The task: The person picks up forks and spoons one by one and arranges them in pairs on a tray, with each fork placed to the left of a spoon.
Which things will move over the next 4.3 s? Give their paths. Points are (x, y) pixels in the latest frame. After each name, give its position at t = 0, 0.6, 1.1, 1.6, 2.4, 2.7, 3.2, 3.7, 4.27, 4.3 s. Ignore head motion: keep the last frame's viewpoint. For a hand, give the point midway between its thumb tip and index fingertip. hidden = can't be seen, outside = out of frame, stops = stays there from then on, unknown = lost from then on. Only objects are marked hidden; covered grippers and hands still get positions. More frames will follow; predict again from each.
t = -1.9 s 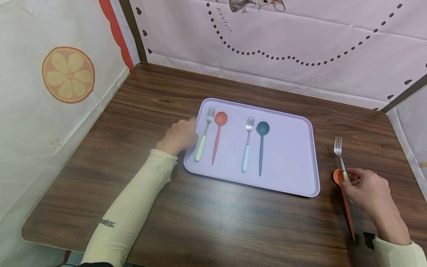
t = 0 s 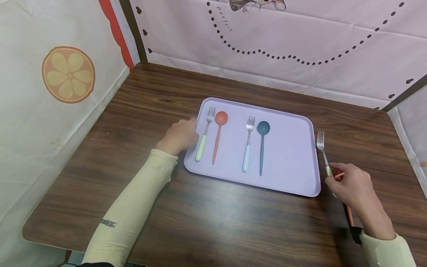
fork with light green handle: (327, 164) (320, 163) (316, 162) (312, 161) (303, 159) (300, 159) (297, 155) stops
right hand: (320, 171) (313, 171) (309, 169) (305, 167) (296, 165) (293, 164) (286, 162) (288, 177) stops

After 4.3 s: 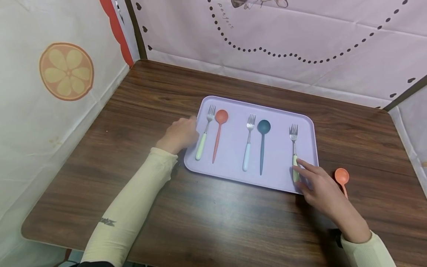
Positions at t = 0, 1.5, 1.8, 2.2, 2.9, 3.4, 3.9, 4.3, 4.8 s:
right hand: (285, 176) (286, 174) (288, 175) (293, 175) (299, 178) (302, 181) (306, 181) (308, 181) (312, 183)

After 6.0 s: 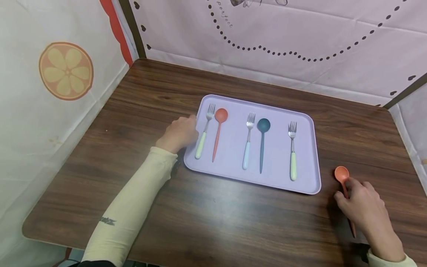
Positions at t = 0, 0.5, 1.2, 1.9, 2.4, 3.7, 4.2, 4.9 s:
orange plastic spoon: (348, 200) (346, 200) (339, 194) (337, 191) (335, 188) (324, 183) (321, 182) (315, 178)
right hand: (331, 193) (333, 197) (327, 185) (325, 183) (324, 180) (312, 174) (309, 172) (304, 169)

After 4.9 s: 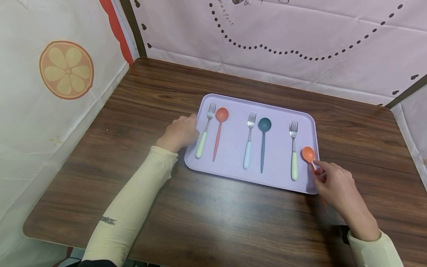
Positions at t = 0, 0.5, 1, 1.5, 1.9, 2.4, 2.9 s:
orange plastic spoon: (316, 178) (315, 178) (316, 180) (313, 170) (312, 164) (311, 159) (309, 157)
right hand: (305, 169) (304, 181) (307, 195) (310, 187) (307, 180) (305, 172) (299, 166)

